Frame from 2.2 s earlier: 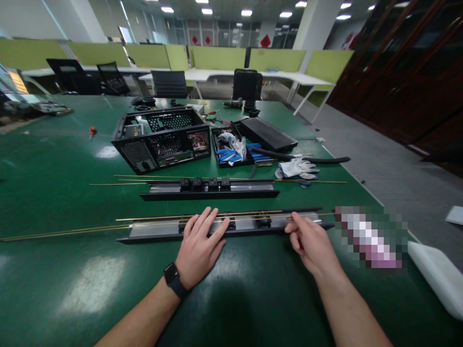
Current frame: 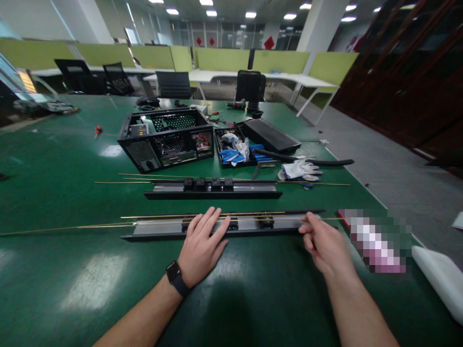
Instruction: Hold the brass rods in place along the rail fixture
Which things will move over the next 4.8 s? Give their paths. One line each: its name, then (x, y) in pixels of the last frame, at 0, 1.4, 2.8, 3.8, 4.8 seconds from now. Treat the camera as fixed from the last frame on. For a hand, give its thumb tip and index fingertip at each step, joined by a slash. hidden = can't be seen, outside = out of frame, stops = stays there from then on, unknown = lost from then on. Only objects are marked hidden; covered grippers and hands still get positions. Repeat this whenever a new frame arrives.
long thin brass rod: (226, 220) (247, 219) (260, 221) (273, 221) (273, 221)
right hand: (307, 211)/(303, 219) (303, 212)/(301, 224) (306, 213)/(305, 221) (326, 212)/(323, 219) (326, 212)/(325, 219)

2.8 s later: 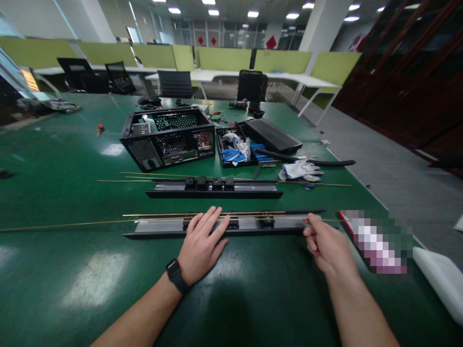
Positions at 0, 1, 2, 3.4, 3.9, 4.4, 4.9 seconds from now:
long thin brass rod: (262, 220) (274, 219) (274, 220) (254, 218) (242, 219) (233, 219) (210, 221)
right hand: (308, 211)/(307, 220) (329, 211)/(325, 219) (329, 211)/(327, 219) (298, 215)/(296, 219) (305, 214)/(303, 219) (316, 212)/(312, 216) (309, 213)/(305, 218)

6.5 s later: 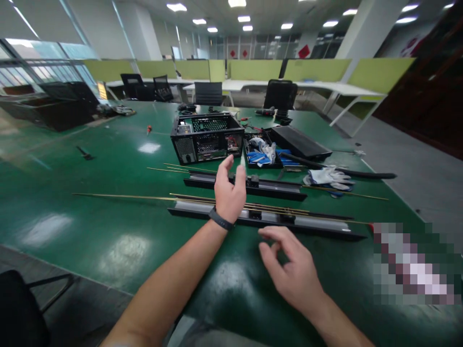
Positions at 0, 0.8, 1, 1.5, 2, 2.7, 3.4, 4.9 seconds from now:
left hand: (241, 167)/(234, 156) (231, 156)/(222, 154) (227, 157)/(218, 156) (224, 157)/(215, 156) stops
right hand: (264, 245)/(261, 233) (206, 306)/(193, 305) (217, 282)/(204, 271) (196, 318)/(189, 312) (206, 293)/(199, 276) (210, 289)/(206, 276) (214, 298)/(209, 280) (217, 321)/(215, 317)

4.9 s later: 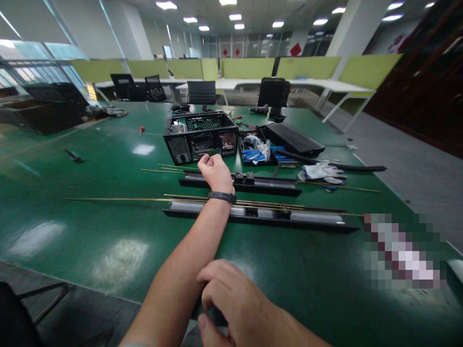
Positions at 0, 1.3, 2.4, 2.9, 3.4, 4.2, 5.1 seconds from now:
left hand: (216, 155)/(208, 154) (216, 154)/(209, 153) (219, 155)/(211, 154) (228, 158)/(223, 153) (257, 213)/(263, 199) (252, 217)/(260, 200) (252, 217)/(260, 200)
right hand: (212, 320)/(210, 316) (208, 307)/(208, 296) (206, 313)/(209, 302) (267, 229)/(271, 234) (321, 204)/(316, 213) (313, 200)/(312, 208) (304, 201)/(303, 209)

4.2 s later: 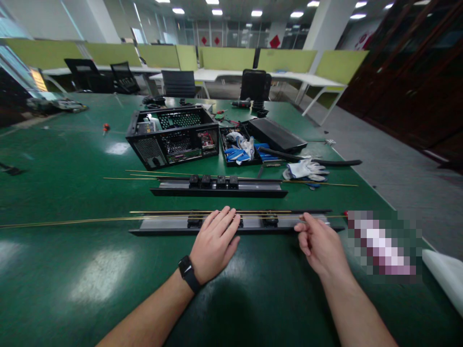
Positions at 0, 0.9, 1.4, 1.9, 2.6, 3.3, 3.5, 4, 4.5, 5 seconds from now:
long thin brass rod: (182, 218) (173, 217) (164, 218) (160, 218) (159, 220) (160, 220) (170, 218) (177, 217) (184, 218) (196, 220)
right hand: (303, 211)/(301, 219) (293, 214)/(291, 220) (292, 214)/(289, 220) (293, 214)/(289, 221) (288, 215)/(285, 222) (292, 215)/(291, 221) (313, 211)/(314, 219) (317, 211)/(314, 217) (315, 211)/(313, 217) (309, 212)/(306, 218)

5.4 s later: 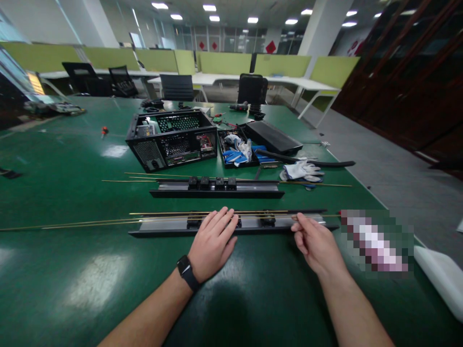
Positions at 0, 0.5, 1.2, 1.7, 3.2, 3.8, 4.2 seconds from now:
long thin brass rod: (185, 219) (184, 221) (210, 219) (231, 219) (235, 219) (220, 220) (229, 221)
right hand: (298, 214)/(295, 220) (296, 214)/(293, 221) (311, 212)/(309, 220) (302, 212)/(300, 220) (299, 212)/(299, 221) stops

